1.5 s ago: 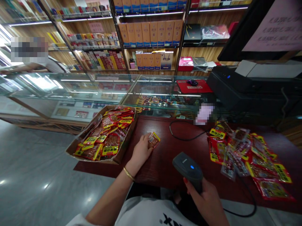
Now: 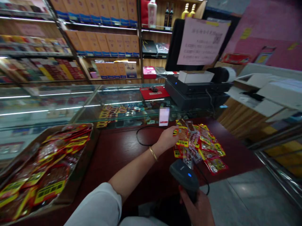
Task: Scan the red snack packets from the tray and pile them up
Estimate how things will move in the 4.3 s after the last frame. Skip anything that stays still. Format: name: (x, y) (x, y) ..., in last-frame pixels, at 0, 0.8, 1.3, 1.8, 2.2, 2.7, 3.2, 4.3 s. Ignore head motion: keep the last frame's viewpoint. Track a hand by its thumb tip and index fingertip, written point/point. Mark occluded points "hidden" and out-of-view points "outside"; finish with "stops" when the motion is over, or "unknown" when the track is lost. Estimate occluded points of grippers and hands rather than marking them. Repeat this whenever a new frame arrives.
dark gray barcode scanner: (184, 178) (156, 173) (157, 174) (154, 178) (154, 178) (153, 180) (155, 178) (160, 173)
clear snack packet with red label: hidden hidden (103, 152) (106, 162) (110, 159) (112, 157) (126, 157) (189, 137)
left hand: (180, 137)/(182, 130) (68, 162)/(78, 159) (105, 153)/(104, 152) (114, 163)/(113, 150) (116, 163)/(116, 152) (116, 162)/(119, 155) (129, 160)/(132, 156) (64, 168)/(68, 159)
right hand: (181, 187)/(183, 200) (151, 190)/(156, 193) (152, 187)/(157, 193) (150, 190)/(155, 196) (150, 191)/(154, 196) (151, 190)/(154, 196) (154, 189)/(153, 187) (153, 189)/(157, 190)

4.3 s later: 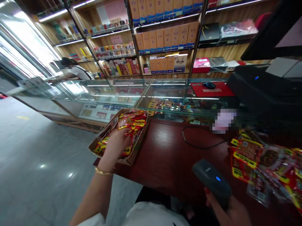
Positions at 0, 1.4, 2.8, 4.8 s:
red and yellow snack packet: hidden (179, 156) (191, 156) (249, 149)
left hand: (132, 137)/(134, 132) (170, 163)/(173, 155) (189, 160)/(195, 153) (138, 127)/(139, 126)
right hand: (204, 192)/(205, 196) (209, 193)/(213, 205) (219, 191)/(214, 185) unknown

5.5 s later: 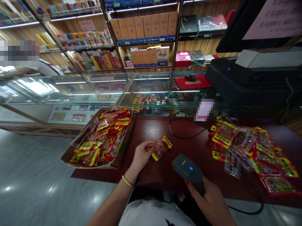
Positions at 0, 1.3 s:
dark gray barcode scanner: (188, 171) (216, 178)
red and yellow snack packet: (161, 148) (228, 131)
left hand: (154, 148)/(156, 145) (221, 135)/(223, 131)
right hand: (188, 181)/(186, 177) (216, 189)/(212, 188)

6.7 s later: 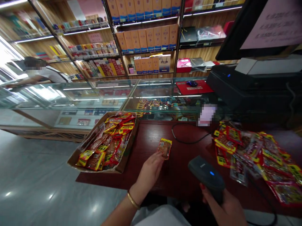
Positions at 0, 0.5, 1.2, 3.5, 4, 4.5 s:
dark gray barcode scanner: (207, 176) (203, 176) (200, 180) hidden hidden (213, 178)
red and yellow snack packet: (164, 149) (164, 149) (164, 155) (233, 144) stops
red and yellow snack packet: hidden hidden hidden hidden (113, 135) (109, 130)
left hand: (162, 162)/(167, 159) (163, 156)/(159, 149) (165, 159)/(167, 152) (117, 133)/(120, 131) (118, 142)/(108, 138) (108, 135)/(106, 135)
right hand: (202, 186)/(204, 193) (200, 186)/(203, 197) (200, 193)/(199, 190) unknown

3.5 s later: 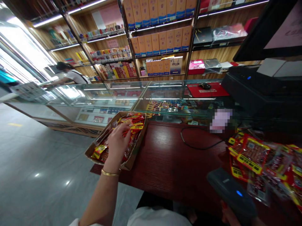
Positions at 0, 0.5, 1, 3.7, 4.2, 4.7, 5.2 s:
dark gray barcode scanner: hidden hidden (226, 189) hidden (214, 186) (209, 188) (252, 202)
red and yellow snack packet: hidden (125, 133) (122, 128) (281, 150) stops
red and yellow snack packet: hidden hidden hidden (121, 131) (170, 145) (179, 145) (211, 148)
left hand: (129, 132)/(131, 129) (129, 140)/(120, 135) (121, 132)/(119, 133) (123, 134)/(120, 128) (163, 144)/(164, 143) (173, 148)/(173, 145) (198, 150)/(200, 147)

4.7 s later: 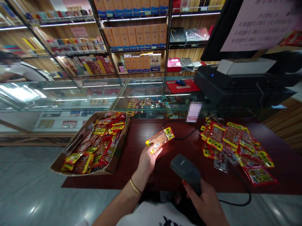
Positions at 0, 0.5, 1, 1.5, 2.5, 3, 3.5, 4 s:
dark gray barcode scanner: (186, 172) (216, 175) (259, 206) (253, 198) hidden hidden (187, 175) (190, 177)
red and yellow snack packet: (160, 139) (187, 138) (256, 157) (258, 151) hidden hidden (258, 160) (258, 160)
red and yellow snack packet: hidden hidden hidden hidden hidden (100, 136) (141, 130) (158, 137)
left hand: (155, 144)/(156, 141) (177, 141)/(178, 138) (238, 160)/(254, 162) (248, 154)/(262, 155) unknown
right hand: (185, 181)/(188, 190) (212, 182)/(209, 190) (251, 208)/(239, 218) (246, 203)/(236, 210) unknown

